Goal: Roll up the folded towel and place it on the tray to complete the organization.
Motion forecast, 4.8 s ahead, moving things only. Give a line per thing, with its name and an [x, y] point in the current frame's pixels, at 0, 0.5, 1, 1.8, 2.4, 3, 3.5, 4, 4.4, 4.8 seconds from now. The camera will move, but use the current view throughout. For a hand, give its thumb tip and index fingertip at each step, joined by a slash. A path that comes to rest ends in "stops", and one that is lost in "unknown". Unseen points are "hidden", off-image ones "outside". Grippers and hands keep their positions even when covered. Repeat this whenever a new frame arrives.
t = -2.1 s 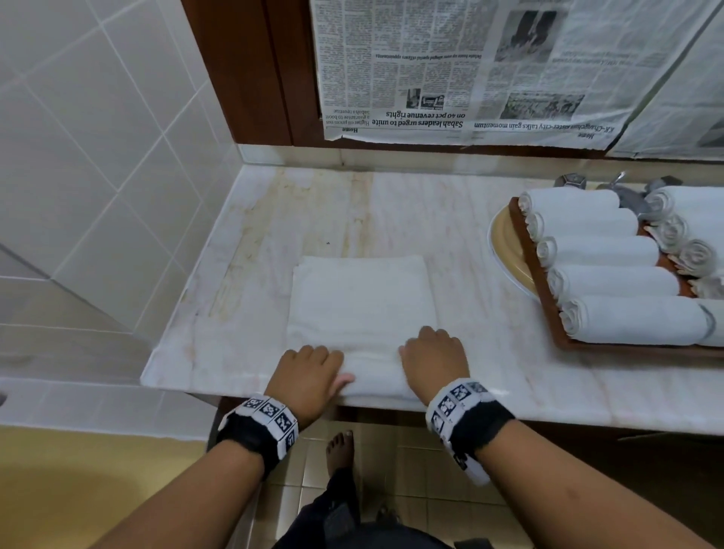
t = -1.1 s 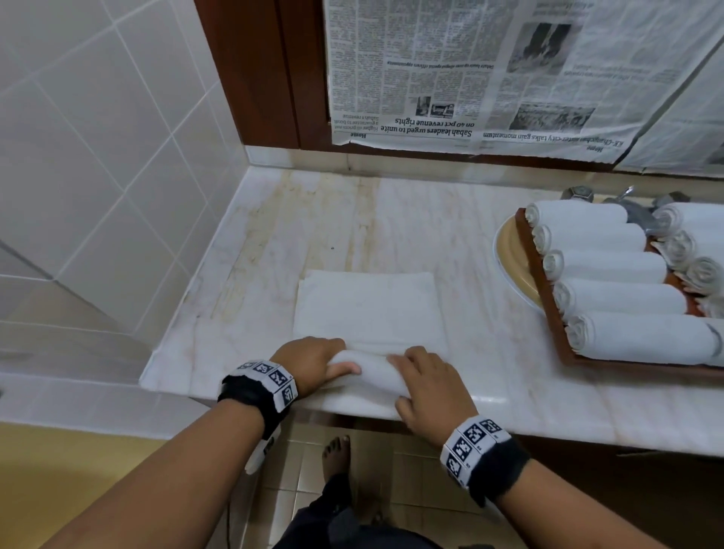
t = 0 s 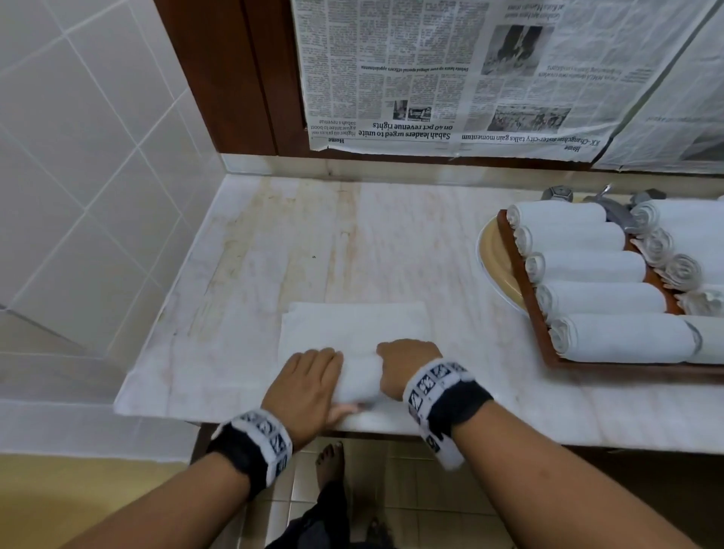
white towel: [356, 357] [355, 346] [349, 319] [365, 312] [586, 328] outside [683, 260] [696, 267] [685, 290] [641, 293]
wooden tray of rolled towels: [649, 285] [649, 285] [649, 285] [649, 285] [649, 285] [649, 285] [641, 288] [641, 290] [642, 306] [638, 321]
left hand: [353, 391]/[333, 364] [352, 348]/[332, 345] [340, 334]/[332, 304] [371, 261]/[367, 276] [647, 256]/[611, 263] [535, 313]/[545, 326] [553, 294]/[558, 319] [563, 340]/[558, 341] [559, 370]/[561, 370] [538, 376]/[539, 375]
right hand: [387, 373]/[385, 358] [379, 372]/[367, 325] [367, 316]/[370, 295] [365, 342]/[376, 309] [614, 388]/[597, 327] outside [715, 269]/[687, 275] outside/[705, 281] outside/[696, 303] [665, 301]/[664, 302]

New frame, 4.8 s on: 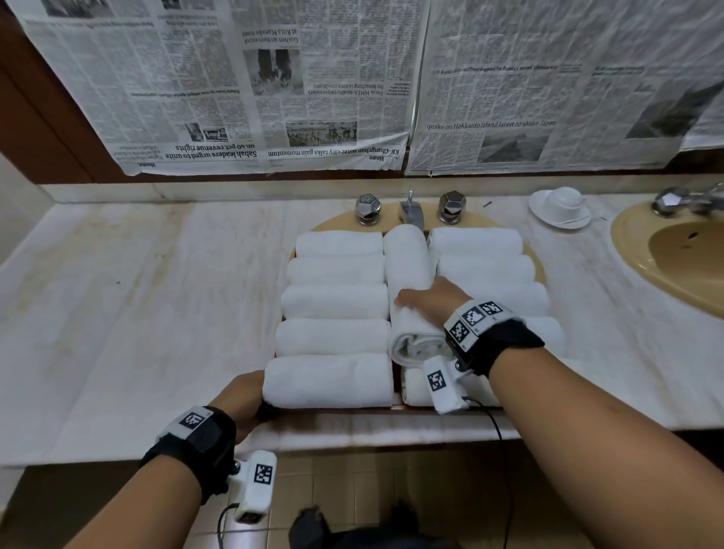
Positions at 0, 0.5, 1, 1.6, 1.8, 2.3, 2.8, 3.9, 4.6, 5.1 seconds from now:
white towel: [411, 292] [408, 292] [407, 289] [406, 289] [407, 290] [104, 310] stops
wooden tray of rolled towels: [407, 319] [407, 318] [405, 316] [407, 318] [407, 318] [409, 321] [361, 331] [142, 343] [152, 356] [123, 332]
left hand: [284, 384]/[293, 382] [285, 381]/[295, 380] [279, 370]/[288, 373] [280, 372]/[289, 376] [279, 371]/[289, 375] [285, 314]/[298, 354] [245, 332]/[225, 370] outside [86, 405]/[90, 444] [33, 343]/[36, 381]
right hand: [393, 300]/[416, 299] [400, 288]/[422, 281] [398, 295]/[425, 284] [407, 308]/[428, 295] [426, 323]/[432, 306] [515, 291]/[547, 312] [466, 318]/[485, 340] [216, 328]/[264, 343] [205, 280]/[239, 260] [192, 292]/[242, 288]

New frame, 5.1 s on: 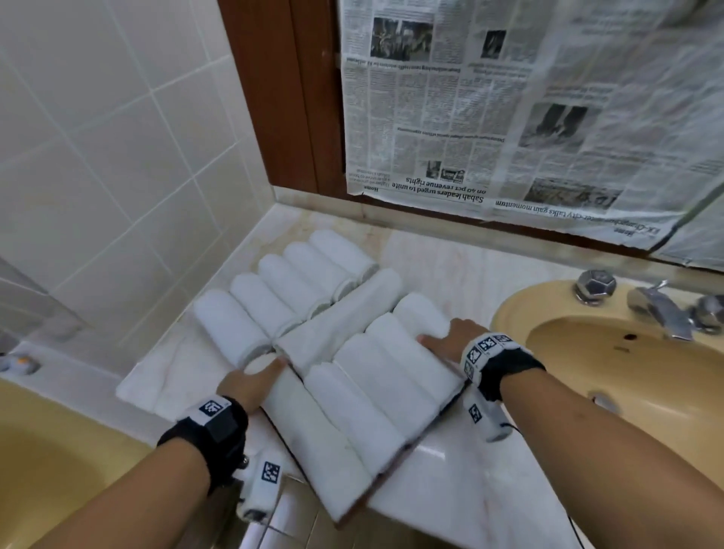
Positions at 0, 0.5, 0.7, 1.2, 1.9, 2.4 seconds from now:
wooden tray of rolled towels: [334, 351] [306, 349] [278, 343] [257, 319] [262, 278] [262, 271]
left hand: [294, 355]/[268, 379] [259, 415]/[223, 352] [258, 475]/[242, 369] [194, 412]/[221, 341] [207, 365]/[236, 300] [216, 350]/[235, 279]
right hand: [411, 336]/[445, 339] [357, 399]/[401, 412] [323, 390]/[367, 404] [273, 435]/[308, 352] [270, 395]/[312, 310] [273, 378]/[314, 300]

